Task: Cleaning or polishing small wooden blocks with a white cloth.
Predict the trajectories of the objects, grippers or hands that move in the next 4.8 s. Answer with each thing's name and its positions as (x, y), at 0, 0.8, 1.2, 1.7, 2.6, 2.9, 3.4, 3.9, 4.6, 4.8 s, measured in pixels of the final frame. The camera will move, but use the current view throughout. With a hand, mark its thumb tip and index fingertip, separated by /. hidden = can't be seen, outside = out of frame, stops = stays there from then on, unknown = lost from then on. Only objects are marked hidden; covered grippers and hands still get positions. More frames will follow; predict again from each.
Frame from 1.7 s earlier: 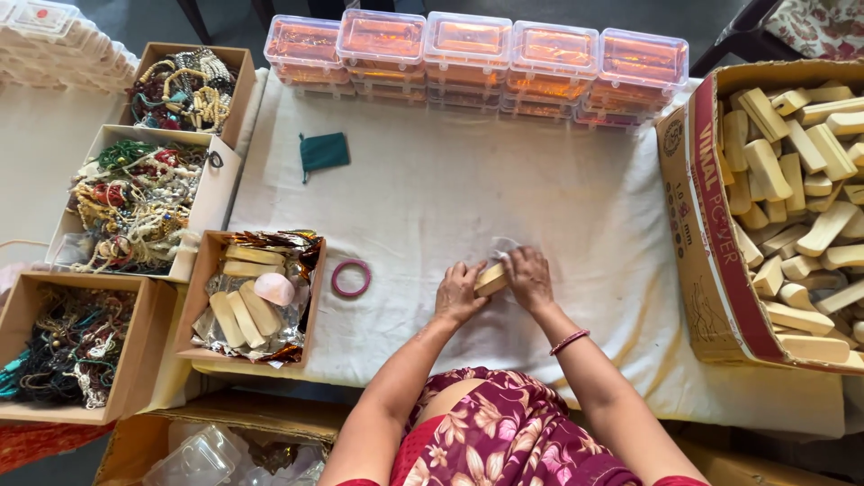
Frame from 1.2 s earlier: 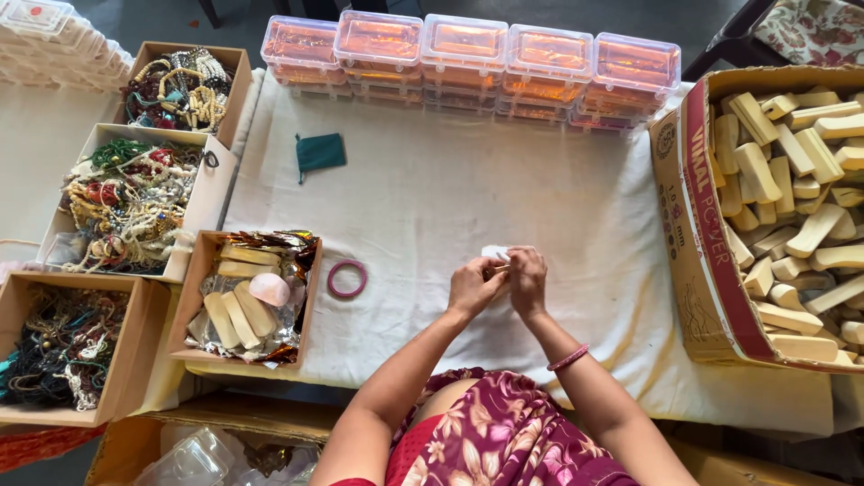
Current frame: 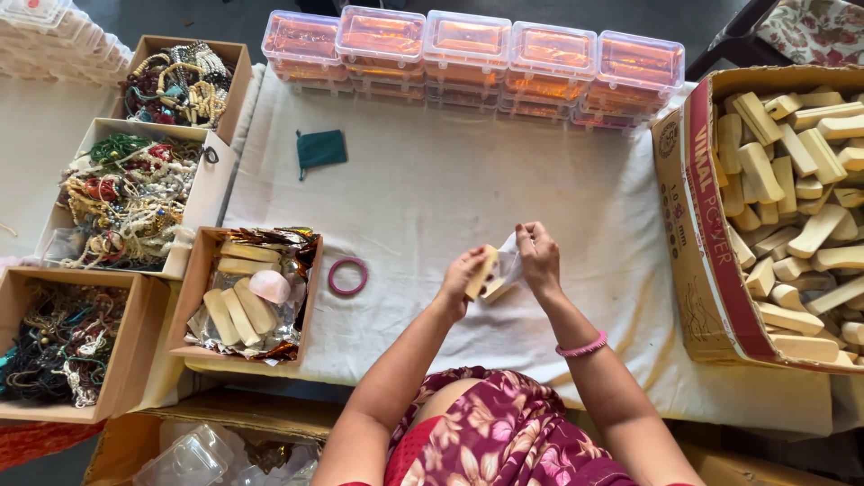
white cloth: (509, 259) (491, 254) (489, 237) (488, 263) (495, 238) (513, 255) (520, 267) (484, 248) (508, 239) (517, 249)
small pale wooden block: (481, 271) (483, 287) (481, 258) (484, 276) (506, 269) (477, 265) (473, 254) stops
left hand: (488, 257)/(495, 250) (470, 250)/(495, 261) (481, 250)/(490, 240) (480, 254)/(476, 252) (500, 265)/(509, 258) (475, 261)/(471, 248) (503, 297)/(496, 289) (448, 242)/(489, 245) (488, 248)/(516, 253) (492, 261)/(506, 265)
right hand: (519, 226)/(520, 234) (489, 253)/(484, 240) (487, 272)/(495, 244) (497, 249)/(492, 244) (519, 235)/(518, 220) (498, 264)/(514, 249) (505, 273)/(511, 261) (475, 298)/(471, 276) (488, 267)/(492, 262) (510, 238)/(510, 238)

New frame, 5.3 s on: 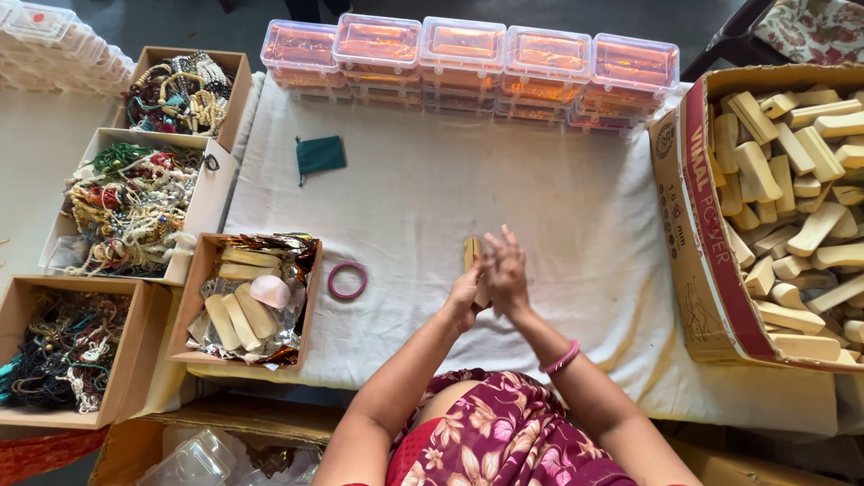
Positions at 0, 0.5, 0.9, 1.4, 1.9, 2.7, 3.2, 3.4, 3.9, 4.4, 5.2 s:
white cloth: (486, 277) (488, 281) (503, 278) (503, 278) (504, 318) (486, 250) (481, 254) (471, 264) (485, 262) (466, 276) (465, 280)
small pale wooden block: (470, 255) (470, 255) (470, 255) (470, 255) (471, 254) (472, 251) (473, 249) (472, 257) (461, 282) (463, 284) (467, 276)
small pale wooden block: (482, 293) (489, 292) (494, 291) (496, 282) (514, 268) (514, 283) stops
left hand: (468, 256)/(494, 257) (475, 257)/(498, 259) (489, 282)/(502, 281) (496, 269)/(510, 270) (496, 279)/(487, 257) (479, 250)/(493, 245) (464, 245)/(473, 239) (455, 245)/(465, 238) (459, 270)/(469, 266) (458, 271)/(468, 275) (438, 255)/(466, 275)
right hand: (494, 255)/(491, 237) (490, 261)/(491, 247) (533, 246)/(516, 248) (515, 241)/(511, 234) (511, 283)/(525, 258) (482, 275)/(485, 256) (472, 285)/(471, 261) (468, 293)/(461, 276) (468, 290)/(470, 268) (482, 297)/(466, 281) (467, 301)/(458, 282)

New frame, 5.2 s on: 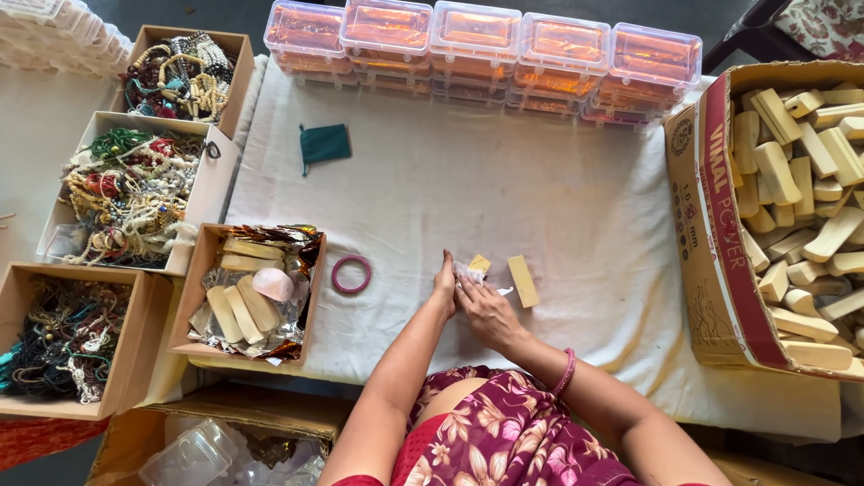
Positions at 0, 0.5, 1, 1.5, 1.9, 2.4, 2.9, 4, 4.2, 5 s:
white cloth: (473, 275) (481, 263) (488, 256) (477, 276) (480, 263) (478, 265) (477, 264) (502, 247) (479, 256) (500, 283)
small pale wooden block: (474, 271) (467, 284) (471, 280) (476, 270) (467, 288) (466, 294) (464, 294) (473, 261) stops
small pale wooden block: (522, 281) (522, 281) (522, 281) (522, 281) (522, 281) (522, 281) (522, 281) hidden hidden (491, 304)
left hand: (445, 249)/(472, 270) (445, 249)/(476, 269) (446, 250)/(478, 266) (446, 248)/(476, 268) (446, 249)/(476, 265) (450, 251)/(477, 267) (446, 250)/(473, 273) (492, 255)/(503, 245) (467, 255)/(484, 249) (496, 261)/(511, 265)
right hand: (474, 297)/(465, 277) (479, 293)/(469, 272) (484, 286)/(479, 260) (477, 303)/(463, 281) (463, 312)/(465, 276) (467, 307)/(472, 267) (461, 309)/(461, 280) (491, 256)/(509, 229) (465, 282)/(467, 251) (499, 250)/(501, 233)

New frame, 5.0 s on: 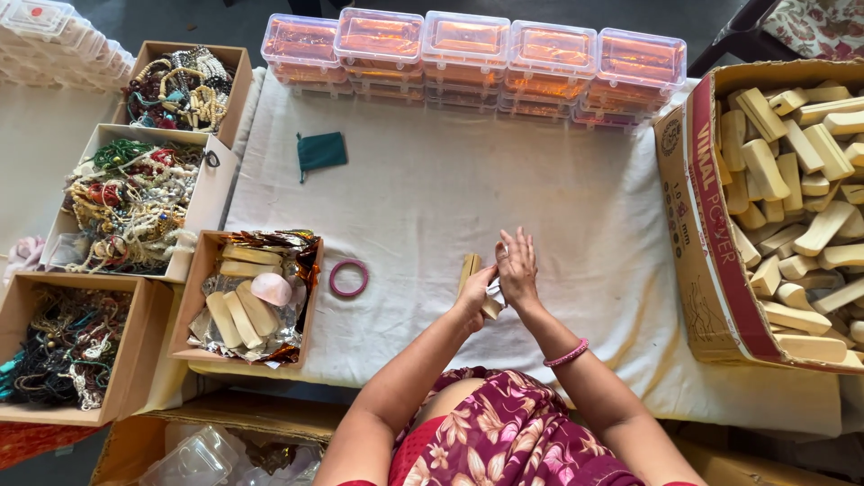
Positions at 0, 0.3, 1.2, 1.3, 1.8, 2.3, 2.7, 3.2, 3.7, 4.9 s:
white cloth: (497, 285) (495, 279) (487, 257) (485, 253) (519, 263) (493, 252) (519, 254) (529, 262) (532, 249) hidden
small pale wooden block: (468, 269) (468, 269) (472, 267) (473, 267) (475, 266) (491, 240) (493, 260) (509, 266) (509, 276) (493, 275)
small pale wooden block: (489, 305) hidden hidden hidden (510, 257) (532, 272) stops
left hand: (493, 263)/(508, 266) (471, 264)/(493, 259) (468, 257)/(482, 250) (473, 258)/(486, 248) (486, 280)/(471, 249) (473, 245)/(487, 237) (481, 251)/(494, 259) (510, 266)/(512, 255) (506, 273)/(509, 266) (491, 259)/(499, 267)
right hand: (495, 252)/(497, 235) (472, 277)/(470, 262) (465, 290)/(466, 260) (470, 277)/(474, 250) (511, 265)/(514, 244) (467, 290)/(475, 256) (534, 225)/(521, 235) (534, 229)/(517, 239) (533, 227)/(522, 239) (490, 256)/(486, 257)

